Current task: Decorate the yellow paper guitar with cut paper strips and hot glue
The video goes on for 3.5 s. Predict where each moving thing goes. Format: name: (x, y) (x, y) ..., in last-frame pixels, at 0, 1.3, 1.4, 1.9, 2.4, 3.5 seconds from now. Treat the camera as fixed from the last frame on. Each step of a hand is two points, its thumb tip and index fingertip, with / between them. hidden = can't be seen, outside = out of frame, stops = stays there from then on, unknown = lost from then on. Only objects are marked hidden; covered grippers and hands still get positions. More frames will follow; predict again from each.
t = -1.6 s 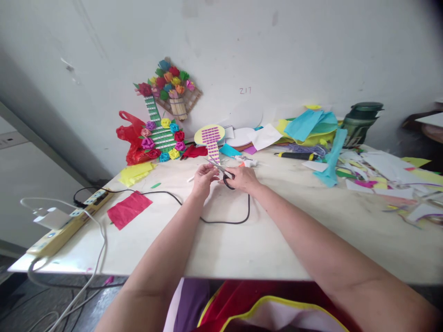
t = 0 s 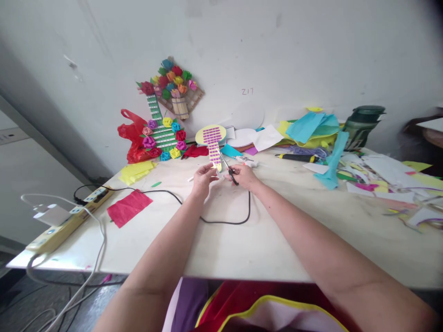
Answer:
right hand: (224, 175)/(223, 171) (226, 166)/(222, 175) (224, 169)/(222, 175) (220, 173)/(221, 177) (217, 178)/(220, 181) (223, 181)/(226, 177)

